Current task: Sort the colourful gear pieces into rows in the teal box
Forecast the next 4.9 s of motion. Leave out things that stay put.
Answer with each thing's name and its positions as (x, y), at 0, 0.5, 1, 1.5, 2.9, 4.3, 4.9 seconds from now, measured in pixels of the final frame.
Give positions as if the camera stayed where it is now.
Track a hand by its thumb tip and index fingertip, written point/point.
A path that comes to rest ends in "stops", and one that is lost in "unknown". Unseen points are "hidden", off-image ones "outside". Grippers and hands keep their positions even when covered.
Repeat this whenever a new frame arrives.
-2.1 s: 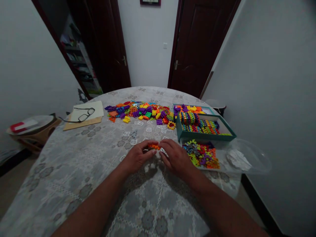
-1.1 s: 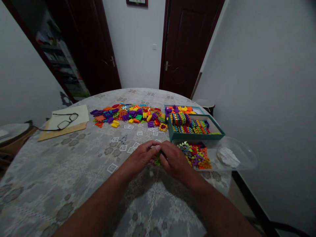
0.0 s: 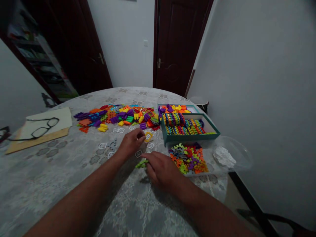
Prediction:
lime green gear piece: (142, 163) (150, 153) hidden hidden hidden hidden hidden
yellow ring gear: (148, 136) (137, 158) (137, 164) (191, 115) hidden hidden hidden
small bunch of white square frames: (149, 159) (149, 159) (149, 159) (149, 159) (149, 157) (141, 154) (131, 153)
left hand: (146, 137)/(144, 138) (131, 159)/(134, 157) (135, 163)/(140, 158) (133, 159)/(137, 159) (100, 145)/(103, 139) (105, 150)/(108, 142) (108, 150)/(110, 145)
right hand: (147, 166)/(139, 158) (149, 157)/(144, 150) (144, 166)/(136, 157) (191, 119)/(190, 115) (150, 161)/(153, 157) (142, 157)/(145, 154) (133, 156)/(132, 151)

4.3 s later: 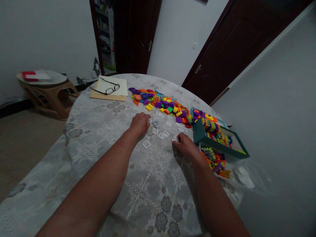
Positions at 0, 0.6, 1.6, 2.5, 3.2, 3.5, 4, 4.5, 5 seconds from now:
small bunch of white square frames: (175, 139) (167, 134) (158, 139) (167, 131) (163, 132) (153, 137) (154, 137) (249, 151) (260, 169)
left hand: (148, 123)/(150, 118) (150, 124)/(150, 121) (149, 124)/(151, 121) (154, 124)/(156, 123) (155, 122)/(155, 122) (143, 112)/(143, 113) (145, 113)/(145, 114) (145, 112)/(144, 114) (151, 124)/(149, 121)
right hand: (174, 142)/(176, 140) (167, 137)/(166, 134) (157, 143)/(156, 139) (164, 132)/(166, 136) (161, 132)/(161, 136) (152, 140)/(153, 140) (152, 140)/(152, 138) (242, 150)/(240, 150) (258, 168)/(258, 167)

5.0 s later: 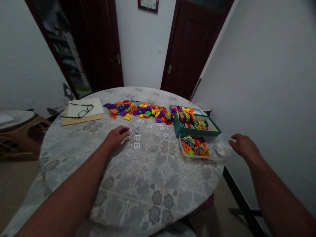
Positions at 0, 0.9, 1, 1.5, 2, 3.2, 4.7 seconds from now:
left hand: (131, 133)/(129, 131) (137, 156)/(135, 141) (137, 156)/(136, 141) (136, 157)/(135, 142) (137, 158)/(136, 142) (136, 158)/(135, 143) (136, 158)/(132, 140)
right hand: (231, 140)/(231, 139) (155, 129)/(160, 125) (153, 132)/(156, 128) (153, 127)/(153, 126) (151, 124)/(154, 123) (152, 121)/(158, 121) (147, 126)/(150, 122)

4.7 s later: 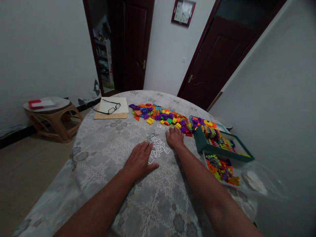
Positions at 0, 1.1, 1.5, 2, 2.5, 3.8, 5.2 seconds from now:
lime green gear piece: hidden (160, 134) (160, 135) (161, 131) (168, 127) (149, 137) hidden
left hand: (156, 165)/(154, 145) (156, 165)/(153, 146) (155, 164)/(154, 147) (155, 164)/(154, 148) (155, 164)/(154, 149) (153, 160)/(154, 150) (148, 154)/(152, 149)
right hand: (167, 132)/(170, 129) (164, 136)/(161, 130) (163, 136)/(161, 132) (164, 130)/(164, 131) (169, 126)/(169, 128) (152, 137)/(151, 135) (153, 132)/(153, 127)

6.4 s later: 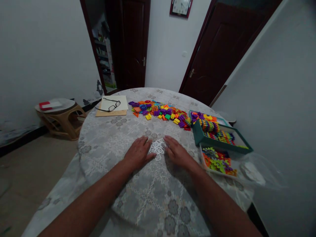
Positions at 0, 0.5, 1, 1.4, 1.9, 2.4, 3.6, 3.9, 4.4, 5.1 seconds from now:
pile of white square frames: (158, 147) (168, 148) (171, 146) (168, 146) (165, 147) (165, 147) (163, 148) (162, 148) (163, 146) (162, 144)
left hand: (153, 154)/(153, 142) (168, 153)/(168, 140) (166, 143)/(169, 136) (162, 155)/(164, 143) (161, 158)/(166, 143) (159, 152)/(162, 141) (158, 149)/(158, 145) (158, 146)/(159, 144) (163, 139)/(162, 141) (162, 139)/(165, 131)
right hand: (166, 149)/(162, 140) (170, 154)/(164, 143) (174, 152)/(167, 144) (173, 152)/(169, 148) (169, 156)/(166, 151) (169, 154)/(166, 150) (168, 146)/(168, 143) (168, 146)/(165, 146) (165, 143)/(166, 143) (164, 145)/(162, 138)

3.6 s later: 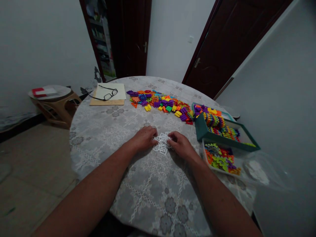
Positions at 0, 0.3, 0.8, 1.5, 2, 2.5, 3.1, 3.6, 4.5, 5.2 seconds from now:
left hand: (156, 143)/(156, 138) (156, 140)/(157, 137) (162, 133)/(161, 135) (161, 133)/(165, 124) (164, 136)/(165, 126) (156, 152)/(162, 135) (157, 142)/(158, 136) (155, 139)/(156, 136) (152, 137)/(157, 133) (151, 139)/(155, 135)
right hand: (168, 141)/(167, 137) (167, 140)/(164, 140) (164, 138)/(165, 137) (163, 139)/(161, 132) (184, 134)/(185, 132) (276, 160)/(277, 157) (173, 145)/(172, 140) (168, 146)/(166, 143) (164, 151)/(165, 147) (166, 155)/(165, 150)

